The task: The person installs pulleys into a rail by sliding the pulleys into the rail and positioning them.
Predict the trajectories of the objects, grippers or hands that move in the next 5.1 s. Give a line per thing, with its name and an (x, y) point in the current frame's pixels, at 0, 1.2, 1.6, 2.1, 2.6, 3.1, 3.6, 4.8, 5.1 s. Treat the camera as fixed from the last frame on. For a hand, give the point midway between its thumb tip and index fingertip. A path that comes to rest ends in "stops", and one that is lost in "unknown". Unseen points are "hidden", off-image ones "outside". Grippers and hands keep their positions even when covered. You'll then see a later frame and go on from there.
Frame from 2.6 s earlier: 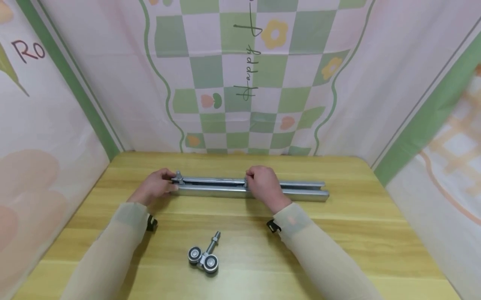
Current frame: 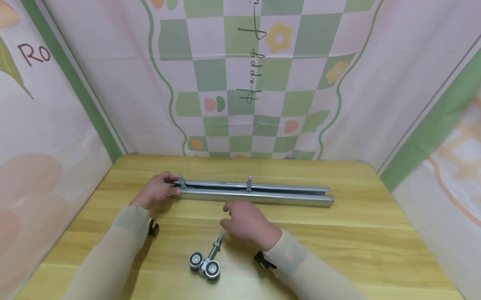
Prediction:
metal pulley with bolt: (207, 262) (206, 262) (210, 261) (224, 263) (234, 255) (238, 253) (243, 248) (245, 241) (247, 240)
right hand: (232, 216) (225, 244) (229, 244) (236, 245) (247, 241) (247, 239) (250, 231) (253, 221) (258, 222)

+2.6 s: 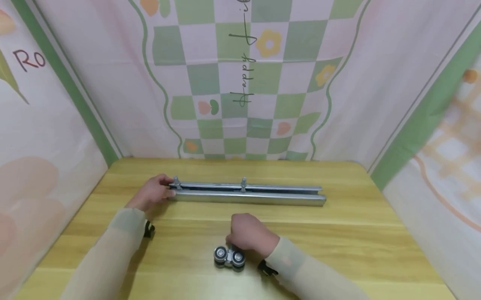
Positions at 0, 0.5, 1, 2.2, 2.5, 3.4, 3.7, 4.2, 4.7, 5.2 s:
metal pulley with bolt: (229, 255) (233, 254) (238, 248) (240, 242) (242, 240) (274, 241) (282, 242) stops
right hand: (242, 241) (242, 239) (245, 231) (247, 221) (252, 221) (287, 228) (296, 230) stops

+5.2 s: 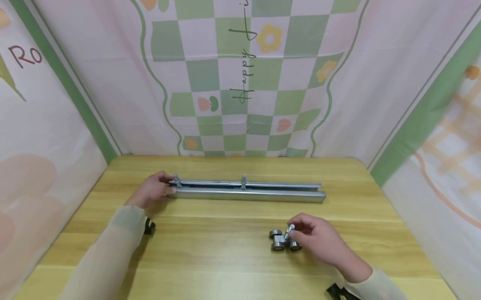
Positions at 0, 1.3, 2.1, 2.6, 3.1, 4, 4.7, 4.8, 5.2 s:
metal pulley with bolt: (285, 239) (297, 233) (331, 211) (343, 206) (349, 202) (341, 194) (331, 193) (330, 193) (321, 189)
right hand: (297, 230) (312, 217) (353, 197) (365, 192) (368, 186) (360, 180) (346, 180) (345, 180) (333, 179)

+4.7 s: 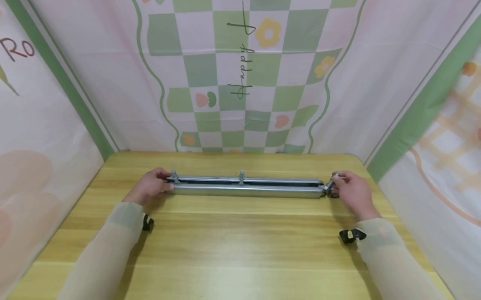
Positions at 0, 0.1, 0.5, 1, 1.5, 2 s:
metal pulley with bolt: (328, 188) (327, 189) (318, 184) (313, 184) (309, 183) (307, 183)
right hand: (343, 176) (342, 176) (331, 174) (325, 175) (322, 176) (320, 175)

